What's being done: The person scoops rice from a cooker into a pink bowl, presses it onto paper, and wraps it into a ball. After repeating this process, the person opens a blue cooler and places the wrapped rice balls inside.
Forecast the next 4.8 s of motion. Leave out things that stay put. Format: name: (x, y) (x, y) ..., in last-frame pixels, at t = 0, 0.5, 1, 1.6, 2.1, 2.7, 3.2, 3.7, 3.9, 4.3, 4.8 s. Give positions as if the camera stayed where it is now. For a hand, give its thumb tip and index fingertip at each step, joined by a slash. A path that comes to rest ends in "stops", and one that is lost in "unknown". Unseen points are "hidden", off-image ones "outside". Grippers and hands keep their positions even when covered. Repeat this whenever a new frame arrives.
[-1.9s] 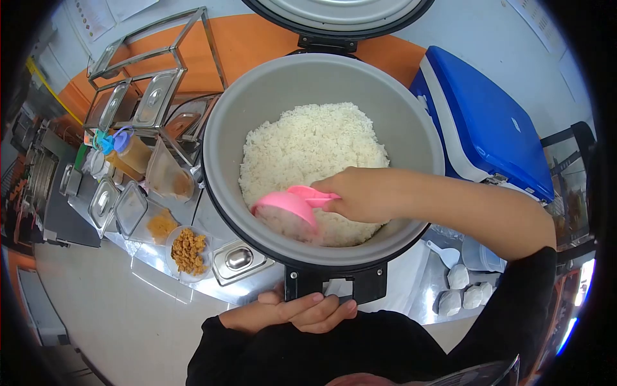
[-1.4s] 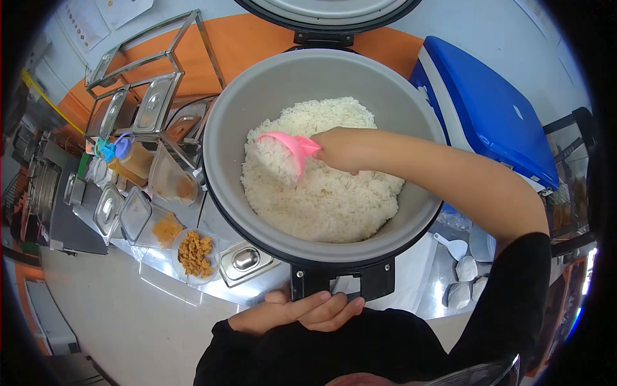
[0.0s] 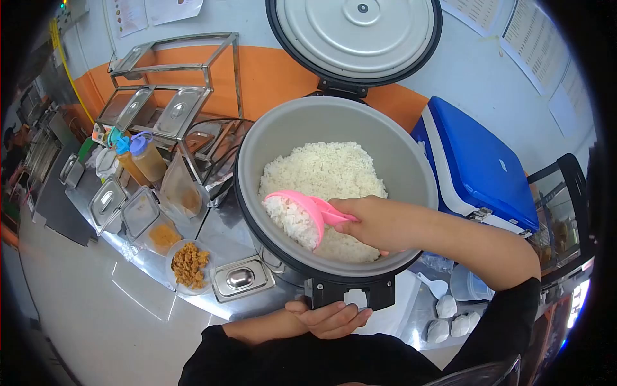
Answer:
pink plastic rice scoop: (303, 214) (287, 157) (436, 264) (299, 181) (291, 204) (283, 210) (296, 161) (454, 272) (417, 295) (408, 304) (384, 304)
molded ball of white rice: hidden hidden hidden hidden (279, 213) (272, 212) (285, 156) (458, 270) (419, 292) (403, 302) (397, 305)
left hand: (360, 315)/(366, 312) (360, 311)/(366, 309) (351, 312)/(366, 308) (339, 322)/(360, 314) (333, 316)/(346, 315) (343, 336)/(341, 316) (336, 322)/(336, 319) (336, 321)/(348, 314) (355, 320)/(367, 307) (355, 320)/(365, 302) (351, 315)/(358, 297)
right hand: (338, 226)/(332, 221) (323, 183)/(310, 184) (454, 295)/(433, 279) (337, 188)/(331, 180) (323, 218)/(319, 212) (315, 225)/(311, 218) (330, 186)/(318, 184) (454, 299)/(443, 296) (421, 317)/(412, 311) (409, 321)/(416, 304) (394, 324)/(394, 305)

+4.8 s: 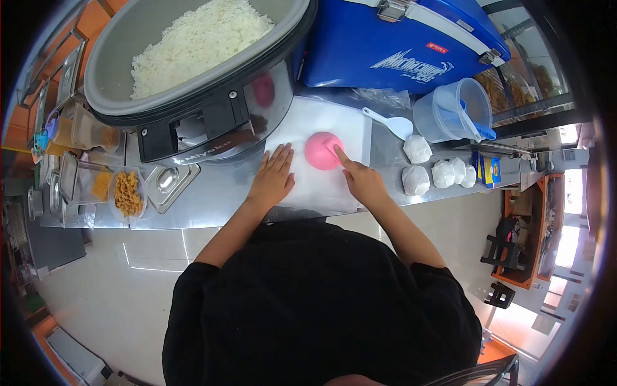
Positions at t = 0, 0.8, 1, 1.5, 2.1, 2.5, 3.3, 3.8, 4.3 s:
pink plastic rice scoop: (324, 151) (345, 135) (320, 153) (324, 148) (324, 155) (373, 152) (383, 145) stops
molded ball of white rice: (337, 147) (326, 156) stops
left hand: (291, 175)/(291, 151) (295, 194)/(305, 184) (313, 203)/(326, 194) (334, 203)/(348, 193) (326, 202)/(334, 202) (315, 203)/(316, 192) (320, 180)/(315, 176) (311, 191)/(318, 175) (288, 173)/(302, 165)
right hand: (348, 174)/(336, 149) (364, 159)/(368, 132) (341, 167)/(323, 140) (351, 157)/(344, 144) (343, 153)/(337, 142) (381, 157)/(385, 143) (361, 174)/(362, 163) (354, 172)/(355, 164) (366, 184)/(362, 173)

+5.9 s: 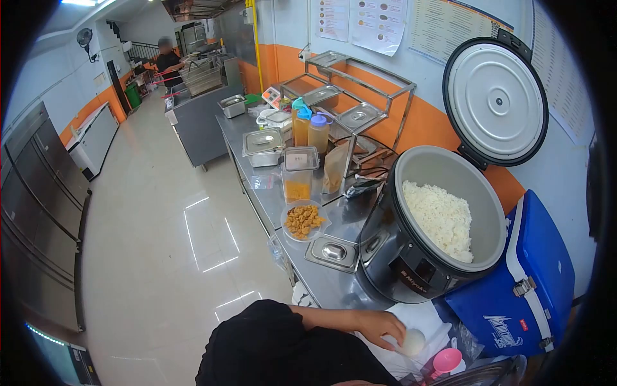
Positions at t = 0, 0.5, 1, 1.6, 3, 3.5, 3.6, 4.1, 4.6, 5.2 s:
white wrapping paper sheet: (413, 336) (413, 336) (413, 336) (413, 336) (412, 345) (409, 344) (411, 341) (421, 344) (423, 344) (412, 347)
left hand: (389, 347)/(398, 346) (292, 383)/(280, 382) (308, 384)/(305, 385) (387, 336)/(408, 330) (380, 335)/(388, 340) (398, 317)/(388, 319) (402, 319)/(401, 317) (434, 325)/(444, 325) (434, 330)/(438, 327) (411, 337)/(422, 340)
right hand: (418, 382)/(423, 378) (416, 375)/(423, 372) (415, 376)/(421, 371) (412, 377)/(419, 370) outside (416, 367)/(421, 365) (402, 361)/(413, 352) (402, 354)/(413, 344) (403, 356)/(411, 344) (413, 366)/(417, 357)

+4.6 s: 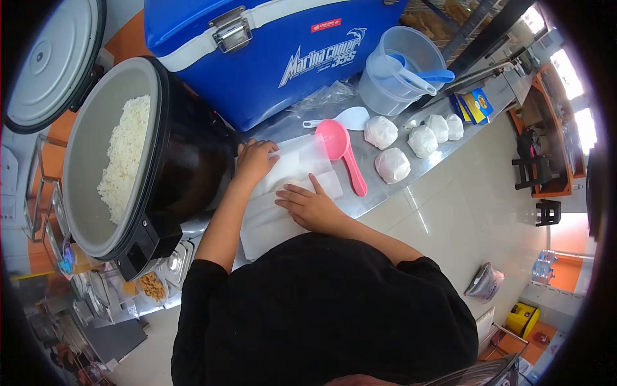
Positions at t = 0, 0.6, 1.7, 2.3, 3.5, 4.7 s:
white wrapping paper sheet: (291, 176) (286, 196) (286, 198) (286, 198) (299, 217) (308, 192)
molded ball of white rice: (286, 190) hidden (289, 195) (289, 195) (295, 211) (308, 192)
left hand: (276, 158)/(275, 151) (268, 204)/(277, 190) (267, 204)/(262, 196) (274, 214)/(268, 210) (287, 229)/(275, 206) (310, 216)/(293, 173)
right hand: (294, 214)/(280, 203) (318, 194)/(306, 188) (310, 188)/(307, 176) (309, 191)/(307, 187) (302, 198)/(303, 192) (301, 207)/(312, 178)

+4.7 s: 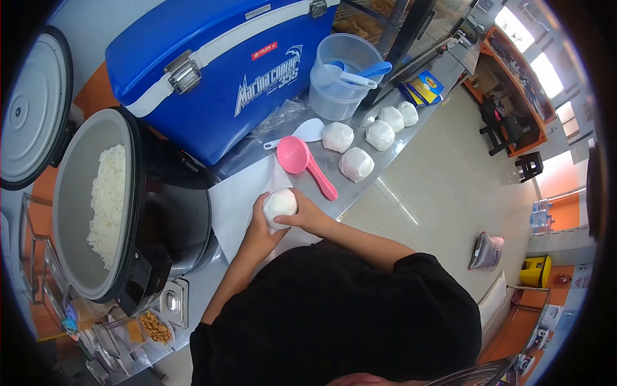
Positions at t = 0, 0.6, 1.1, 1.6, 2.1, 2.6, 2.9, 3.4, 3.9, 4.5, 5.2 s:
pink plastic rice scoop: (295, 156) (295, 156) (295, 156) (283, 170) (212, 53) (120, 214) (121, 252) (119, 236) (116, 262) (113, 187) (119, 230)
white wrapping paper sheet: (281, 207) (356, 169) (347, 170) stops
molded ball of white rice: (281, 207) (356, 169) (347, 170) stops
left hand: (287, 228)/(262, 191) (246, 231)/(242, 208) (268, 237)/(253, 207) (290, 239)/(280, 213) (170, 319)/(158, 328) (153, 309)/(138, 315) (156, 312)/(152, 310) (148, 309)/(146, 307) (151, 308)/(149, 305) (153, 308)/(153, 305) (156, 304)/(155, 302)
right hand: (276, 220)/(281, 193) (350, 174)/(364, 157) (313, 173)/(319, 161) (276, 199)/(273, 189) (206, 106)/(206, 106) (109, 193)/(107, 194) (113, 224)/(115, 224) (111, 217)/(108, 215) (119, 243)/(115, 238) (107, 171)/(101, 169) (107, 214)/(106, 214)

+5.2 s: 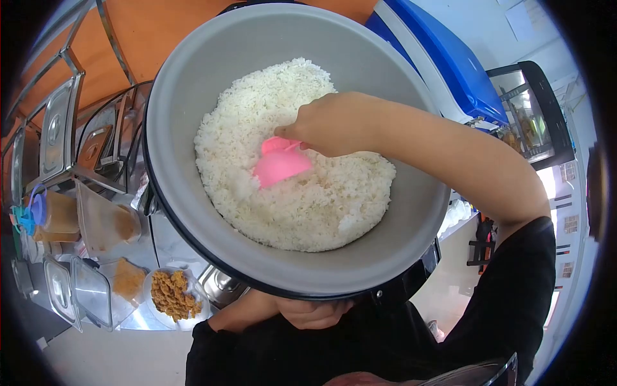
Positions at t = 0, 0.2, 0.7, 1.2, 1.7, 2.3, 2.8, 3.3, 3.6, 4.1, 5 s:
pink plastic rice scoop: (281, 165) (260, 147) (278, 212) (282, 217) (262, 196) (378, 83) (490, 114) (306, 138) (290, 134) (270, 206) (241, 123)
left hand: (342, 297)/(334, 294) (342, 302)/(335, 295) (343, 301)/(335, 294) (347, 301)/(336, 295) (344, 297)/(328, 297) (374, 376)/(369, 368) outside (393, 362)/(396, 360) (305, 285)/(280, 286) (294, 274)/(298, 258) (312, 269)/(284, 278)
right hand: (313, 141)/(285, 133) (308, 130)/(285, 113) (344, 202)/(306, 171) (344, 213)/(323, 184) (315, 192)/(294, 173) (426, 139)/(402, 140) (498, 157)/(473, 143) (362, 129)/(346, 111) (339, 125)/(321, 113) (323, 201)/(299, 177) (309, 151)/(280, 138)

